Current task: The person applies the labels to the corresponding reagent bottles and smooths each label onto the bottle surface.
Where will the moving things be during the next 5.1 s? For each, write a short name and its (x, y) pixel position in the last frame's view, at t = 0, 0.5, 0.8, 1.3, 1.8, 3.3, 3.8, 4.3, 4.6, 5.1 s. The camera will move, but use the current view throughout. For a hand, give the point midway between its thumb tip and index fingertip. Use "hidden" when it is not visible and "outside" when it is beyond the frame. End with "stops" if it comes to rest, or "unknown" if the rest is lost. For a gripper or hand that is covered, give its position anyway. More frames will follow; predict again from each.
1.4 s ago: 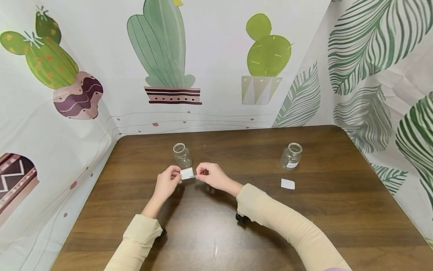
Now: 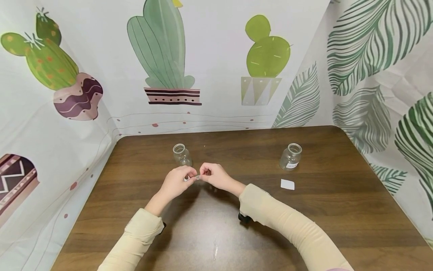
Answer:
small white printed label: (196, 178) (190, 172) (189, 171) (185, 169) (184, 166) (185, 164) (184, 166) (185, 166) stops
left hand: (196, 178) (185, 175) (183, 176) (180, 172) (179, 169) (180, 167) (179, 165) (182, 158) stops
right hand: (202, 177) (197, 171) (194, 173) (191, 170) stops

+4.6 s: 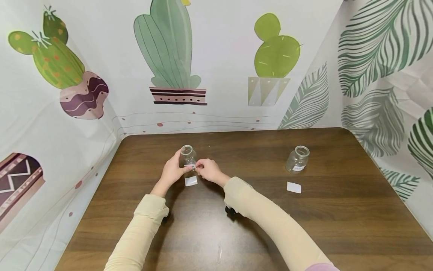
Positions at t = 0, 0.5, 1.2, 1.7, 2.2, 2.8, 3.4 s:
right hand: (196, 170) (196, 169) (196, 158) stops

